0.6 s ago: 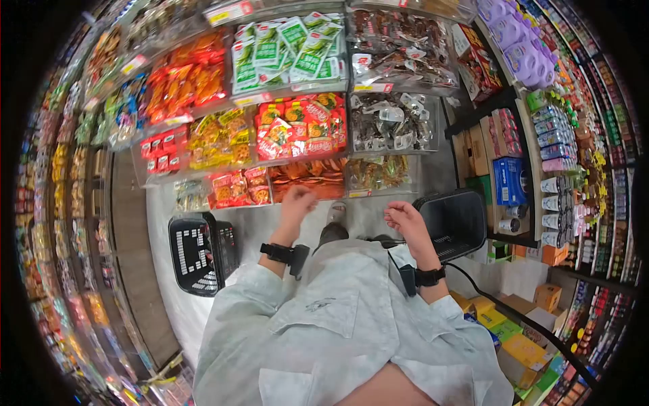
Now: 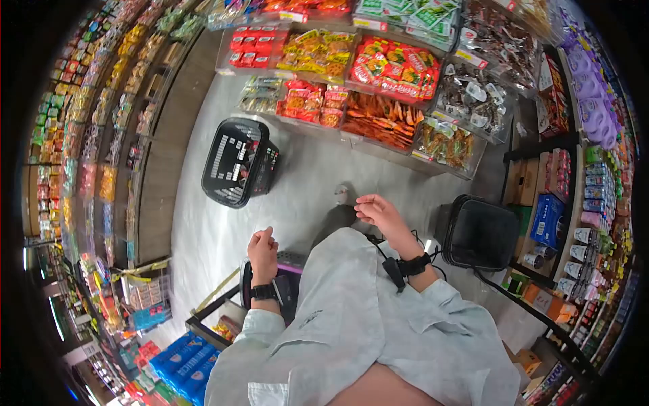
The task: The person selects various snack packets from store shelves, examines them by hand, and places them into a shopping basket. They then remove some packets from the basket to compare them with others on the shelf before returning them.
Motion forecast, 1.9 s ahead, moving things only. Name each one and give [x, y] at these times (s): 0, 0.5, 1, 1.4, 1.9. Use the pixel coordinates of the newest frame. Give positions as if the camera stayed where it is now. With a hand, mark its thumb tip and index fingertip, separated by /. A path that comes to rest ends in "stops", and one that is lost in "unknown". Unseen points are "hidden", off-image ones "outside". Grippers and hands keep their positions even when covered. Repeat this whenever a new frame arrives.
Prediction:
left hand: [271, 227]/[266, 234] [233, 225]/[228, 234] [204, 208]/[201, 216] [188, 204]/[187, 209] [210, 184]/[210, 186]
right hand: [364, 204]/[359, 201] [297, 189]/[298, 187] [251, 164]/[254, 164] [229, 116]/[231, 118] [227, 119]/[229, 121]

